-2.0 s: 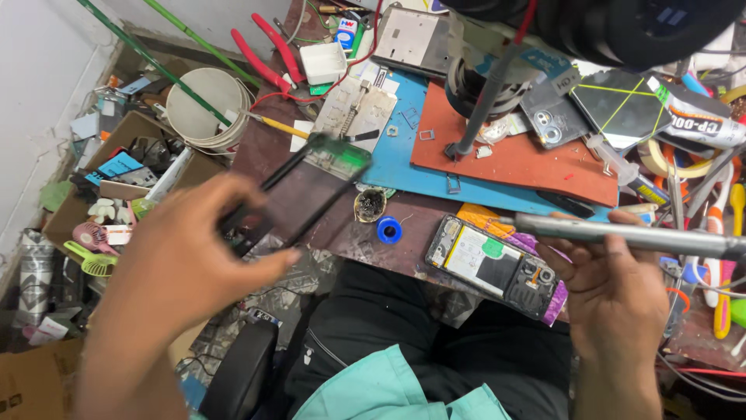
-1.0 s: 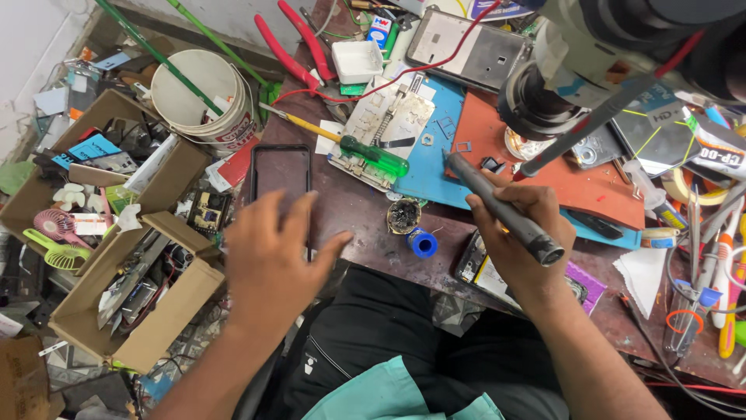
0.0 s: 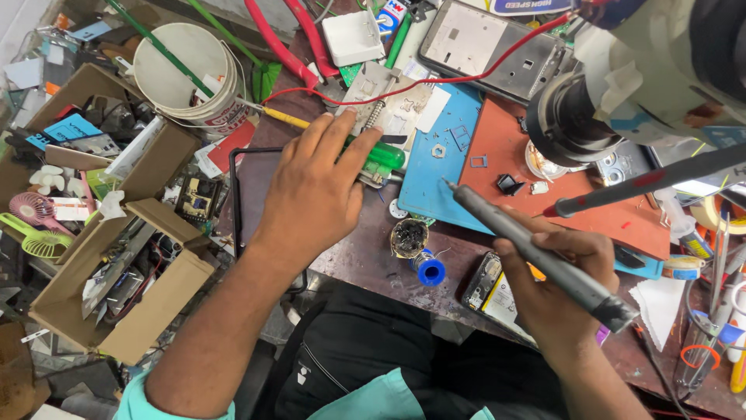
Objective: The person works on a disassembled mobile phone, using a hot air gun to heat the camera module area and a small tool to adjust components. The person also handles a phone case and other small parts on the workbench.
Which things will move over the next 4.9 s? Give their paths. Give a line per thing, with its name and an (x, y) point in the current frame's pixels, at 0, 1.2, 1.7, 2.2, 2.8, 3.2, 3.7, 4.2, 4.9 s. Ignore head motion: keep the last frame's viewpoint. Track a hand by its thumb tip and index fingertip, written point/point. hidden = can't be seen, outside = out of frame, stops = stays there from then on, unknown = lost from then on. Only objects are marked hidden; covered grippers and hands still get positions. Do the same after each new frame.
silver electric screwdriver: (542, 255) (596, 279) (604, 301) (645, 346) (643, 330) (629, 318) (651, 335) (678, 354) outside
left hand: (354, 181)/(374, 128) (447, 263)/(446, 222) (466, 297)/(462, 272) (484, 329)/(491, 311) (443, 160)/(433, 165) (454, 114)/(451, 116) (465, 163)/(461, 156) (437, 204)/(428, 207) (613, 391)/(614, 382)
right hand: (503, 241)/(549, 237) (614, 290)/(605, 278) (633, 312)/(612, 301) (684, 365)/(670, 355) (673, 348)/(682, 340) (649, 327)/(662, 324) (663, 348)/(676, 350) (689, 362)/(701, 362) outside

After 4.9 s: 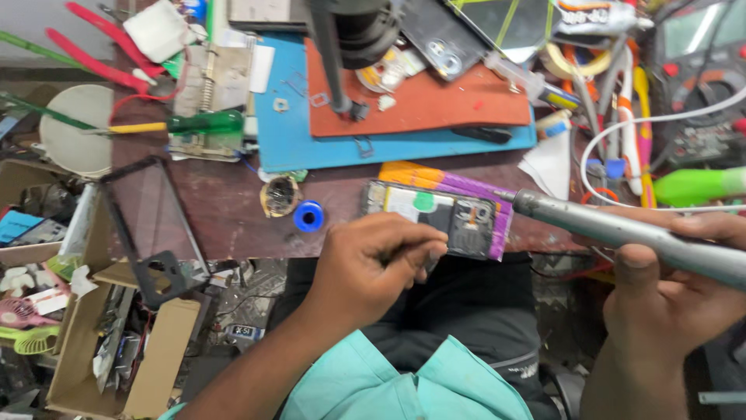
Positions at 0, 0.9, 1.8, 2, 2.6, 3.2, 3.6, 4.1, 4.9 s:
silver electric screwdriver: (641, 237) (681, 319) (668, 241) (667, 228) (654, 213) (616, 213) (602, 211) (598, 206) (612, 210)
left hand: (434, 251)/(438, 243) (520, 292)/(512, 275) (460, 163)/(442, 175) (450, 88)/(435, 92) (496, 215)/(507, 189) (491, 228)/(495, 186) stops
right hand: (665, 252)/(689, 233) (736, 359)/(659, 324) (669, 242)/(685, 236) (689, 214)/(674, 204) (614, 222)/(676, 192) (577, 218)/(636, 190) (563, 216)/(616, 190) (545, 204)/(579, 190) (569, 213)/(605, 195)

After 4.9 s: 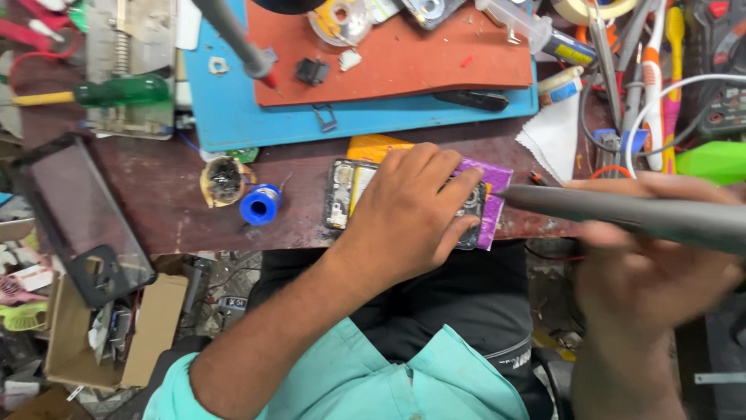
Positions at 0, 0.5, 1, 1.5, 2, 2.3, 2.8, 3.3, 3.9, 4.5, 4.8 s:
silver electric screwdriver: (632, 213) (676, 218) (694, 235) (665, 311) (671, 321) (667, 319) (672, 311) (669, 258) (631, 242) (601, 240) (600, 234)
left hand: (475, 221)/(480, 173) (382, 30)/(382, 39) (448, 146)/(436, 129) (450, 272)/(447, 258) (450, 274)/(459, 258) (448, 274)/(456, 261) (446, 262)/(452, 252) (455, 258)/(446, 242) (465, 265)/(467, 235) (468, 261)/(463, 232) (470, 261)/(466, 232)
right hand: (572, 215)/(623, 191) (650, 244)/(704, 209) (693, 270)/outside (714, 354)/(744, 297) (728, 377)/(739, 325) (727, 365)/outside (668, 352)/(720, 279) (609, 261)/(680, 221) (558, 237)/(618, 199) (521, 234)/(562, 211) (519, 231)/(560, 209)

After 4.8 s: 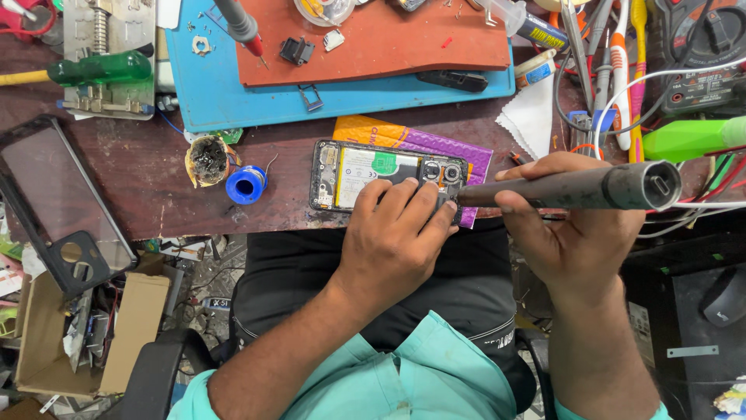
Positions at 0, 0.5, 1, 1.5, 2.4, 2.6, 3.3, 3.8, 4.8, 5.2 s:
silver electric screwdriver: (574, 190) (565, 195) (605, 211) (605, 288) (394, 290) (370, 332) (373, 338) (368, 347) (426, 366) (508, 303)
left hand: (454, 229)/(450, 201) (449, 229)/(454, 203) (442, 233)/(457, 183) (350, 15)/outside outside outside (423, 1)/outside outside outside (423, 186)/(408, 170)
right hand: (499, 192)/(537, 170) (489, 200)/(523, 181) (635, 247)/(653, 192) (576, 313)/(628, 242) (389, 319)/(386, 293) (369, 355)/(368, 327) (371, 365)/(372, 333) (364, 374)/(370, 340) (398, 379)/(408, 355) (513, 332)/(512, 266)

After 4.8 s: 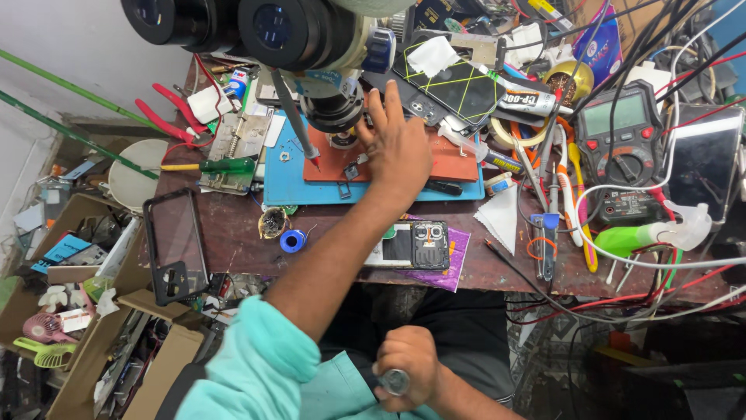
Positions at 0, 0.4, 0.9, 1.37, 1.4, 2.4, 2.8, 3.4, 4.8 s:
silver electric screwdriver: (393, 378) (453, 331) (470, 320) (491, 301) (493, 299) (435, 331) (422, 331) (478, 221) (442, 222)
disassembled phone: (399, 244) (397, 244) (387, 243) (378, 241) stops
dark grey phone back cover: (410, 98) (397, 117) (397, 117) (397, 117) (397, 117) (397, 117) (397, 117) (397, 117) hidden
left hand: (420, 136)/(416, 127) (393, 238)/(385, 228) (361, 246)/(355, 241) (352, 242)/(349, 236) (351, 241)/(346, 235) (359, 298)/(345, 280) (356, 288)/(349, 275) (405, 279)/(398, 230) (405, 281)/(396, 228)
right hand: (372, 386)/(380, 366) (453, 350)/(459, 307) (468, 336)/(483, 295) (496, 315)/(511, 278) (499, 313)/(517, 276) (444, 352)/(442, 293) (417, 348)/(424, 297) (444, 235)/(481, 209) (409, 227)/(429, 212)

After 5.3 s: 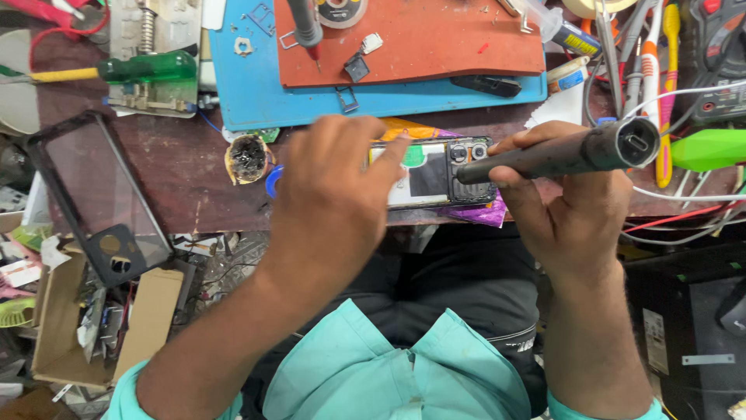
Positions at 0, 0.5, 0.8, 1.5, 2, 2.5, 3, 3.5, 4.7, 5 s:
silver electric screwdriver: (559, 156) (599, 159) (612, 161) (609, 221) (613, 139) (584, 127) (569, 128) (559, 90) (650, 124) (714, 119)
disassembled phone: (420, 173) (420, 173) (420, 173) (420, 173) (420, 173) (411, 168) (408, 171) (411, 173) (416, 180) (449, 183)
left hand: (398, 184)/(402, 151) (389, 181)/(382, 186) (412, 178)/(413, 174) (417, 197)/(424, 192) (428, 189)/(418, 159) (425, 200)/(436, 166) (422, 200)/(433, 168) (426, 204)/(434, 170) (444, 218)/(443, 188) (474, 97)/(457, 95)
right hand: (492, 168)/(528, 140) (558, 177)/(572, 136) (653, 185)/(637, 139) (687, 251)/(680, 195) (627, 164)/(666, 117) (538, 145)/(591, 111) (526, 143)/(577, 112) (487, 116)/(532, 89) (642, 137)/(690, 90) (737, 137)/outside

